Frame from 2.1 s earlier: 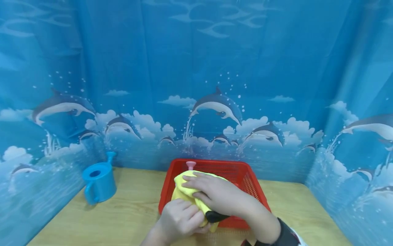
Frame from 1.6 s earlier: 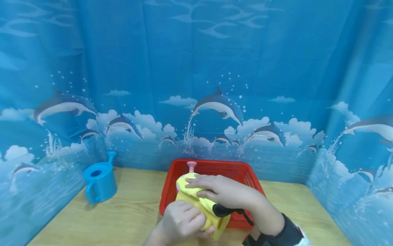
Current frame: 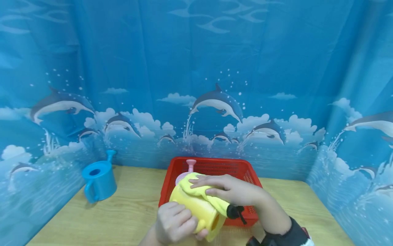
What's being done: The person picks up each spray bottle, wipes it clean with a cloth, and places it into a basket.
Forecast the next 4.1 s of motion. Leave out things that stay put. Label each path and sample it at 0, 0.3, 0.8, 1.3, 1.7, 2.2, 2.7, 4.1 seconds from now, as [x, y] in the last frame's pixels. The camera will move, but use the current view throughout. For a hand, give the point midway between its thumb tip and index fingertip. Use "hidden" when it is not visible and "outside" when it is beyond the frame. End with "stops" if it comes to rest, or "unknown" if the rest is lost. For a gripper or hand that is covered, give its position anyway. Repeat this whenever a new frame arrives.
yellow cloth with black trim: [210, 194] [226, 204] [217, 196] [202, 189] [220, 201] [227, 203] [210, 193] [218, 197]
left hand: [197, 229] [196, 227] [195, 229] [198, 232] [193, 228] [194, 229] [196, 235] [189, 234]
right hand: [197, 189] [213, 196] [203, 186] [188, 182] [205, 193] [212, 190] [197, 183] [203, 187]

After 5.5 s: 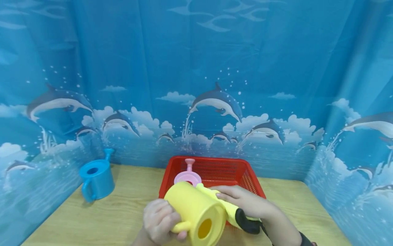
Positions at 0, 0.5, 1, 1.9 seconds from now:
yellow cloth with black trim: [229, 208] [226, 210] [230, 224] [243, 211]
left hand: [179, 227] [176, 224] [171, 217] [167, 215]
right hand: [209, 195] [198, 199] [202, 205] [228, 192]

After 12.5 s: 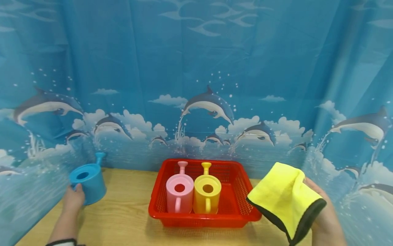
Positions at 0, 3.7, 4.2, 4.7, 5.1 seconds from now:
blue watering can: hidden [178, 177] [194, 186] [202, 192] [205, 194]
yellow cloth with black trim: hidden hidden hidden [260, 193] [244, 190]

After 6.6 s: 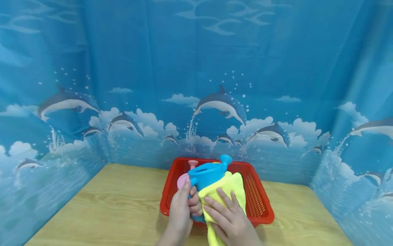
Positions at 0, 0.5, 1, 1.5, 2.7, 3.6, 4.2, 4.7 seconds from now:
blue watering can: [210, 191] [208, 189] [209, 192] [206, 190] [205, 189] [202, 186] [207, 189] [197, 181]
yellow cloth with black trim: [223, 201] [222, 201] [220, 190] [221, 199] [222, 187] [222, 209] [230, 190] [223, 210]
left hand: [191, 185] [192, 186] [196, 190] [189, 185] [190, 186] [179, 182] [184, 187] [164, 183]
right hand: [206, 216] [206, 205] [207, 182] [205, 201] [213, 176] [219, 198] [227, 174] [224, 196]

